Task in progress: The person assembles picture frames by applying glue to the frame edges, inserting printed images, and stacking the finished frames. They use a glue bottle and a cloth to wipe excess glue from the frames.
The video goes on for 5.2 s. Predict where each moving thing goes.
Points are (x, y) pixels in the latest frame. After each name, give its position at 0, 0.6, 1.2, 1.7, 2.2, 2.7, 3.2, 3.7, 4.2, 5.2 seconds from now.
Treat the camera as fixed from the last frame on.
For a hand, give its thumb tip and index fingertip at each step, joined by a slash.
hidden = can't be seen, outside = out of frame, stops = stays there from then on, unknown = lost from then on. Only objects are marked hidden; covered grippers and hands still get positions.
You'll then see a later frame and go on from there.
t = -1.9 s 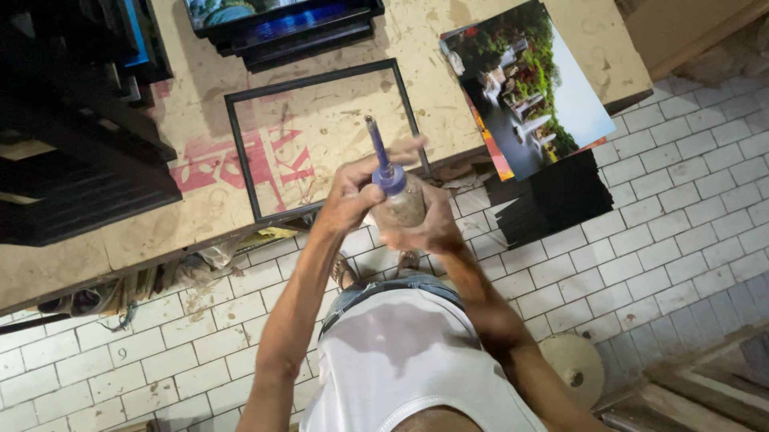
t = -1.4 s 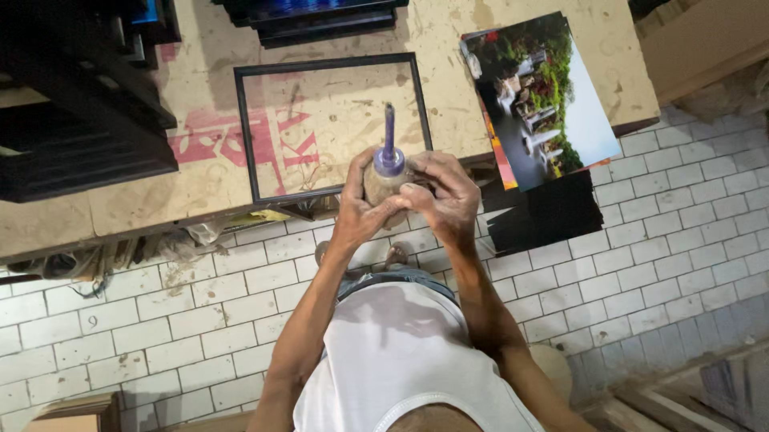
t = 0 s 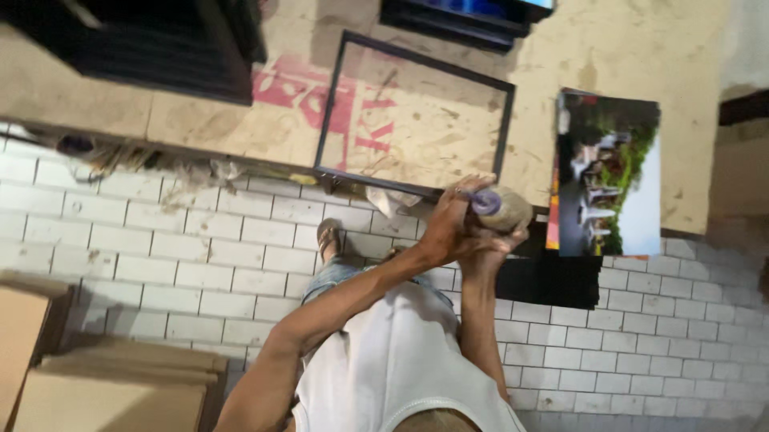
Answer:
glue bottle with purple nozzle: (501, 209) (530, 155) (418, 113) (385, 131) (371, 140) (383, 113) (391, 26) (435, 75) (515, 90) (487, 184)
black rectangular picture frame: (416, 120) (416, 120) (403, 125) (403, 124) (402, 126) (404, 127) (408, 132) (408, 128) (411, 132) (414, 124)
left hand: (499, 249)/(483, 182) (333, 191)/(303, 175) (340, 181)/(310, 170) (347, 185)/(318, 165) (350, 186)/(321, 161) (352, 189)/(324, 165) (354, 194)/(323, 166) (347, 192)/(320, 175) (337, 194)/(308, 179) (337, 194)/(307, 185)
right hand: (524, 223)/(496, 189) (531, 175)/(523, 141) (423, 126)/(428, 124) (397, 143)/(404, 143) (381, 155)/(382, 143) (389, 127)/(395, 111) (389, 46)/(394, 29) (420, 93)/(445, 61) (500, 105)/(523, 77) (477, 206)/(485, 178)

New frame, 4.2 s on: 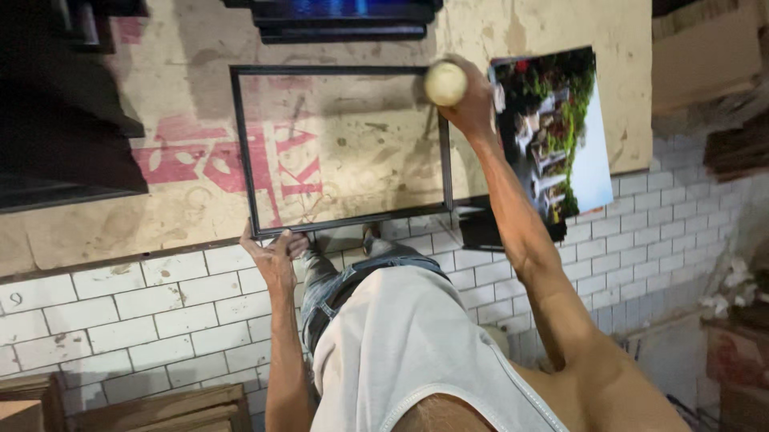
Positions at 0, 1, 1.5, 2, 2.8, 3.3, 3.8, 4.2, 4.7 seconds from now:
glue bottle with purple nozzle: (445, 84) (439, 198) (240, 182) (454, 169) (472, 89) stops
waterfall picture print: (553, 134) (553, 134) (553, 134) (553, 134) (553, 134) (530, 148) (516, 146) (518, 140) (522, 141)
left hand: (288, 232)/(251, 223) (287, 235)/(251, 232) (251, 242)/(256, 224) (234, 252)/(235, 242) (397, 223)/(395, 216) (496, 233)/(518, 211) (484, 236)/(505, 216) stops
right hand: (433, 92)/(450, 59) (435, 212)/(436, 180) (251, 206)/(243, 165) (441, 184)/(443, 169) (497, 138)/(474, 136) (597, 214)/(604, 208) (591, 202)/(588, 206) (589, 200)/(587, 205) (599, 195)/(592, 209)

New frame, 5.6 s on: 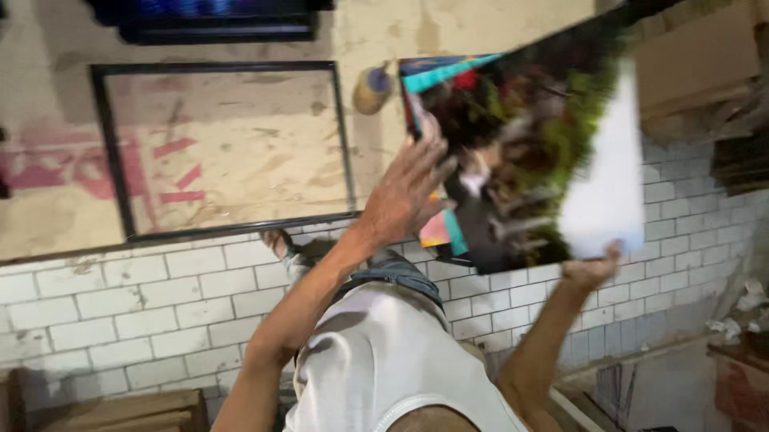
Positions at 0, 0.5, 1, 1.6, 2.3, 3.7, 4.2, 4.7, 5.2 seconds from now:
black rectangular picture frame: (226, 149) (226, 149) (226, 149) (226, 149) (250, 149) (205, 9) outside outside outside
waterfall picture print: (538, 150) (309, 168) (240, 162) (241, 153) (254, 150) (217, 12) outside outside outside
left hand: (450, 209)/(452, 160) (155, 213)/(149, 175) (151, 204)/(130, 175) (156, 182)/(134, 157) (171, 238)/(154, 229) (97, 109)/(85, 96) (184, 46)/(171, 43) outside (111, 29)/(99, 29)
right hand: (619, 239)/(615, 217) (449, 167)/(447, 148) (355, 172)/(368, 147) (347, 166)/(364, 141) (376, 214)/(382, 205) (431, 22)/(430, 6) outside outside (466, 62)/(463, 61)

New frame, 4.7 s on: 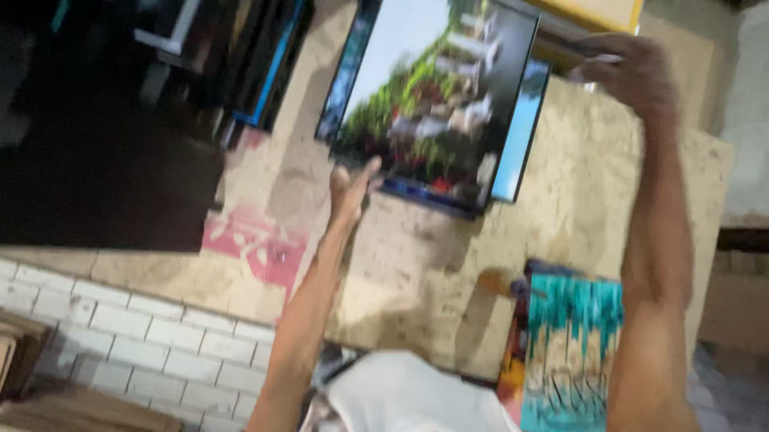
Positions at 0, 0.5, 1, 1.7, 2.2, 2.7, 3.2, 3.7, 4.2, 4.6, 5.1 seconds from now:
glue bottle with purple nozzle: (501, 283) (501, 283) (501, 283) (501, 283) (501, 283) (501, 283) (501, 283) (510, 287) (527, 290) (445, 287) (324, 295)
black rectangular picture frame: (433, 98) (425, 153) stops
waterfall picture print: (433, 98) (425, 153) stops
black rectangular picture frame: hidden hidden hidden (31, 160) (33, 286) outside (203, 358) (324, 304) (357, 264) stops
left hand: (378, 162)/(365, 151) (347, 183)/(334, 173) (21, 208)/outside (109, 181)/(53, 160) (73, 288)/(30, 276) (134, 404)/(121, 403) outside (357, 389)/(371, 375) (333, 309)/(322, 301) (302, 304)/(267, 299) (305, 308)/(282, 287)
right hand: (576, 67)/(583, 40) (593, 291)/(591, 289) (532, 294)/(504, 270) (538, 306)/(514, 269) (461, 160)/(446, 173) (466, 167)/(459, 165) (515, 303)/(475, 280) (538, 267)/(512, 258) (548, 270)/(541, 265) (461, 283)/(469, 287) (347, 293)/(351, 283)

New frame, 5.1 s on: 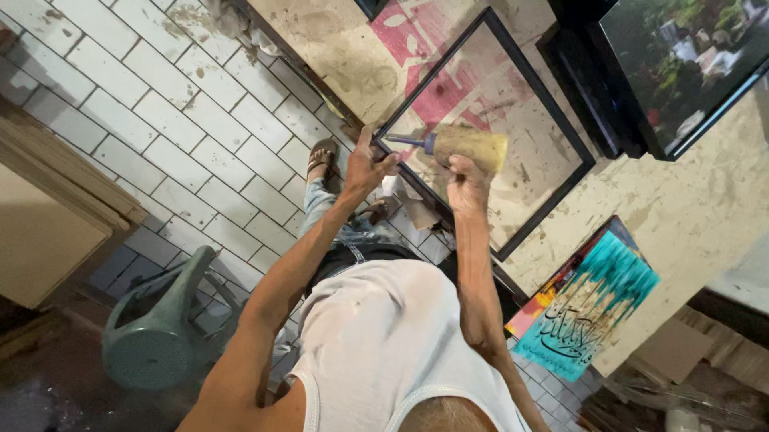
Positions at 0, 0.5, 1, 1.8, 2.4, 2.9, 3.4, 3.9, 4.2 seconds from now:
glue bottle with purple nozzle: (465, 149) (450, 149) (511, 91) (559, 121) (598, 180) (515, 276) (470, 126) (529, 217) (583, 241)
black rectangular picture frame: (483, 137) (481, 138) (481, 136) (483, 139) (495, 148) (491, 152) (496, 147) (496, 153) (508, 161)
left hand: (399, 155)/(382, 123) (397, 161)/(383, 128) (394, 166)/(381, 131) (388, 163)/(370, 138) (375, 155)/(353, 127) (373, 155)/(351, 128) (352, 139)/(374, 138) (343, 141)/(356, 134) (336, 140)/(327, 131)
right hand: (457, 161)/(466, 154) (439, 164)/(453, 143) (493, 104)/(509, 93) (522, 122)/(563, 112) (560, 179)/(588, 161) (479, 274)/(501, 253) (429, 141)/(440, 114) (499, 219)/(508, 209) (577, 231)/(566, 218)

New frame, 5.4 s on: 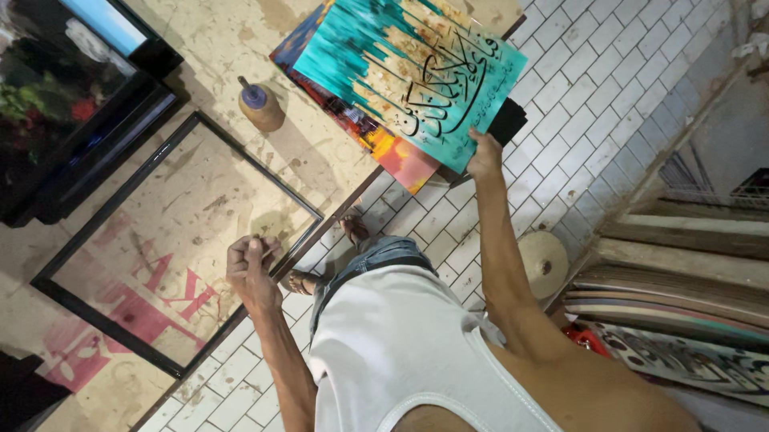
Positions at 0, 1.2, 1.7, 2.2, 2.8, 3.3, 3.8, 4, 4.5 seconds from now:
teal calligraphy print: (411, 70) (232, 149) (198, 256) (233, 264) (188, 241) (190, 235) (195, 229) (198, 229) (211, 226)
left hand: (254, 242)/(256, 240) (100, 320)/(89, 297) (156, 378)/(138, 372) (202, 364)/(192, 360) (165, 328)/(154, 331) (172, 318)/(155, 320) (193, 321)/(170, 326) (199, 325)/(168, 336) (204, 335)/(201, 322)
right hand: (468, 121)/(467, 113) (413, 169)/(403, 149) (346, 198)/(331, 171) (341, 209)/(330, 179) (297, 189)/(296, 158) (293, 182)/(291, 151) (314, 182)/(318, 155) (332, 197)/(331, 174) (344, 180)/(340, 164)

